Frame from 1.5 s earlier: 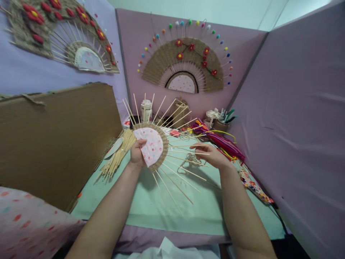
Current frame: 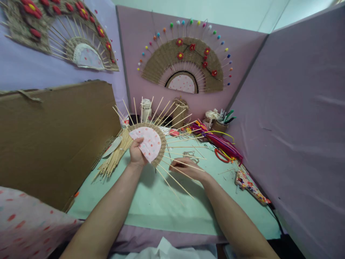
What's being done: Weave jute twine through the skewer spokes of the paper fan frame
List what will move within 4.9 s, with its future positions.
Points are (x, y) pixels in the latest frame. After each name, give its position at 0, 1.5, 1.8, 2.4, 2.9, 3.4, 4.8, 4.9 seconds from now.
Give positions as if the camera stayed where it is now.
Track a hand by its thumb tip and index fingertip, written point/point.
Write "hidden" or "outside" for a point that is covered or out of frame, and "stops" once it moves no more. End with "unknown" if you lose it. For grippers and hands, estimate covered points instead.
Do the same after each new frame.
paper fan frame with skewer spokes: (151, 142) (169, 146) (170, 147) (169, 146) (165, 143) (156, 138) (153, 137) (153, 136)
loose jute twine strand: (187, 158) (183, 159) (186, 161) (185, 162) (182, 164) (186, 162) (190, 161) (190, 161)
left hand: (145, 138)/(147, 131) (168, 147)/(167, 140) (174, 155)/(175, 146) (173, 157)/(175, 149) (168, 153)/(172, 150) (161, 147)/(168, 142) (160, 144)/(168, 139) (160, 144)/(168, 139)
right hand: (172, 168)/(172, 171) (182, 149)/(181, 146) (183, 150)/(180, 147) (184, 149)/(183, 148) (181, 151)/(180, 151) (182, 152)/(180, 146) (169, 174)/(165, 176) (170, 173)/(166, 175)

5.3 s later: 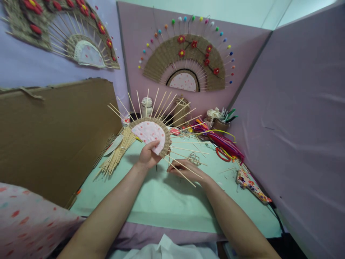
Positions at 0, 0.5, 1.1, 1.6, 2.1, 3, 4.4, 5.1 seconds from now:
paper fan frame with skewer spokes: (153, 135) (147, 131) (144, 131) (146, 132) (153, 135) (147, 132) (157, 127) (163, 133)
loose jute twine strand: (192, 159) (191, 160) (193, 160) (187, 163) (187, 164) (187, 160) (190, 162) (185, 162)
left hand: (160, 142)/(166, 139) (157, 140)/(161, 136) (155, 138)/(158, 135) (157, 138)/(161, 136) (162, 141)/(166, 138) (157, 139)/(161, 135) (172, 133)/(169, 129) (177, 141)/(174, 137)
right hand: (172, 171)/(168, 172) (192, 150)/(190, 149) (200, 147)/(201, 145) (164, 179)/(160, 181) (161, 185)/(157, 187) (180, 167)/(180, 166) (173, 178)/(173, 179) (173, 172)/(171, 170)

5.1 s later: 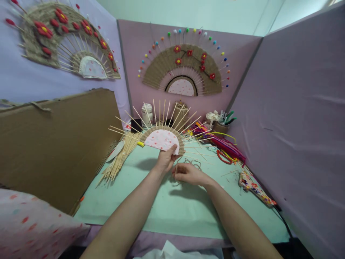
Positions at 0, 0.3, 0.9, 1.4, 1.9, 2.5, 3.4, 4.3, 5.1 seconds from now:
paper fan frame with skewer spokes: (163, 138) (162, 138) (165, 138) (163, 138) (161, 137) (160, 137) (178, 146) (178, 147) (167, 140)
loose jute twine strand: (185, 165) (182, 171) (185, 172) (184, 172) (194, 165) (198, 162) (202, 155) (204, 158) (206, 164)
left hand: (177, 145)/(174, 141) (175, 144)/(173, 141) (183, 151)/(182, 152) (181, 149)/(179, 145) (179, 148)/(176, 141) (179, 147)/(176, 145) (191, 162)/(194, 158) (193, 163)/(197, 161) (182, 152)/(185, 150)
right hand: (174, 176)/(172, 174) (180, 156)/(178, 157) (187, 152)/(184, 156) (184, 155)/(181, 159) (202, 145)/(201, 148) (207, 147)/(208, 147) (198, 148)/(200, 147) (209, 143)/(210, 142) (221, 145)/(225, 139)

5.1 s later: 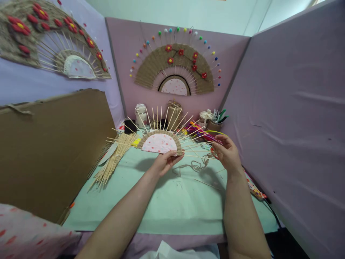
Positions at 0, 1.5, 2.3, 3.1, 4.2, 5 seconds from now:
paper fan frame with skewer spokes: (161, 140) (178, 151) (174, 148) (156, 138) (164, 141) (169, 145)
loose jute twine strand: (199, 163) (202, 156) (201, 157) (202, 164) (195, 169) (200, 166)
left hand: (176, 152)/(179, 149) (191, 169)/(197, 165) (186, 165)/(191, 159) (165, 151)/(173, 144) (171, 157)/(179, 151) (178, 162)/(185, 157)
right hand: (214, 143)/(217, 137) (205, 142)/(205, 143) (204, 143)/(206, 141) (227, 136)/(221, 142) (194, 151)/(187, 150) (195, 147)/(195, 148)

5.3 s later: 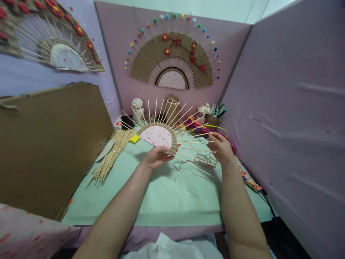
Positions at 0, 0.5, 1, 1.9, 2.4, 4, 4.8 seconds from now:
paper fan frame with skewer spokes: (160, 136) (162, 137) (179, 149) (176, 145) (175, 144) (166, 141) (181, 149)
left hand: (169, 150)/(175, 144) (171, 151)/(177, 145) (183, 168)/(193, 163) (181, 163)/(191, 157) (183, 160)/(190, 157) (176, 150)/(178, 144) (185, 164)/(191, 158)
right hand: (209, 136)/(210, 136) (217, 134)/(220, 133) (201, 138)/(200, 137) (204, 137)/(204, 136) (203, 137)/(203, 137) (217, 135)/(221, 129) (202, 136)/(202, 135)

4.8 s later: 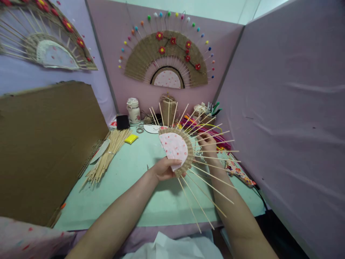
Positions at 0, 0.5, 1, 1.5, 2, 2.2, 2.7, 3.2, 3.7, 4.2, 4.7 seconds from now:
paper fan frame with skewer spokes: (177, 148) (178, 149) (180, 150) (170, 143) (167, 142) (169, 142) (181, 151) (177, 149) (177, 155) (179, 158) (172, 152)
loose jute twine strand: (198, 152) (197, 149) (199, 151) (201, 154) (202, 156) (203, 156) (195, 142) (194, 142) (192, 143) (192, 143) (199, 152)
left hand: (182, 163)/(187, 157) (184, 165)/(191, 158) (183, 168)/(188, 160) (175, 158)/(181, 148) (172, 155)/(177, 146) (172, 157)/(178, 148) (180, 167)/(189, 159) (180, 161)/(183, 153) (172, 154)/(180, 148) (174, 164)/(184, 155) (167, 156)/(177, 145)
right hand: (198, 135)/(198, 134) (197, 134)/(195, 133) (201, 133)/(202, 129) (204, 133)/(207, 132) (212, 134)/(215, 128) (214, 133)/(217, 129) (189, 138)/(190, 138) unknown

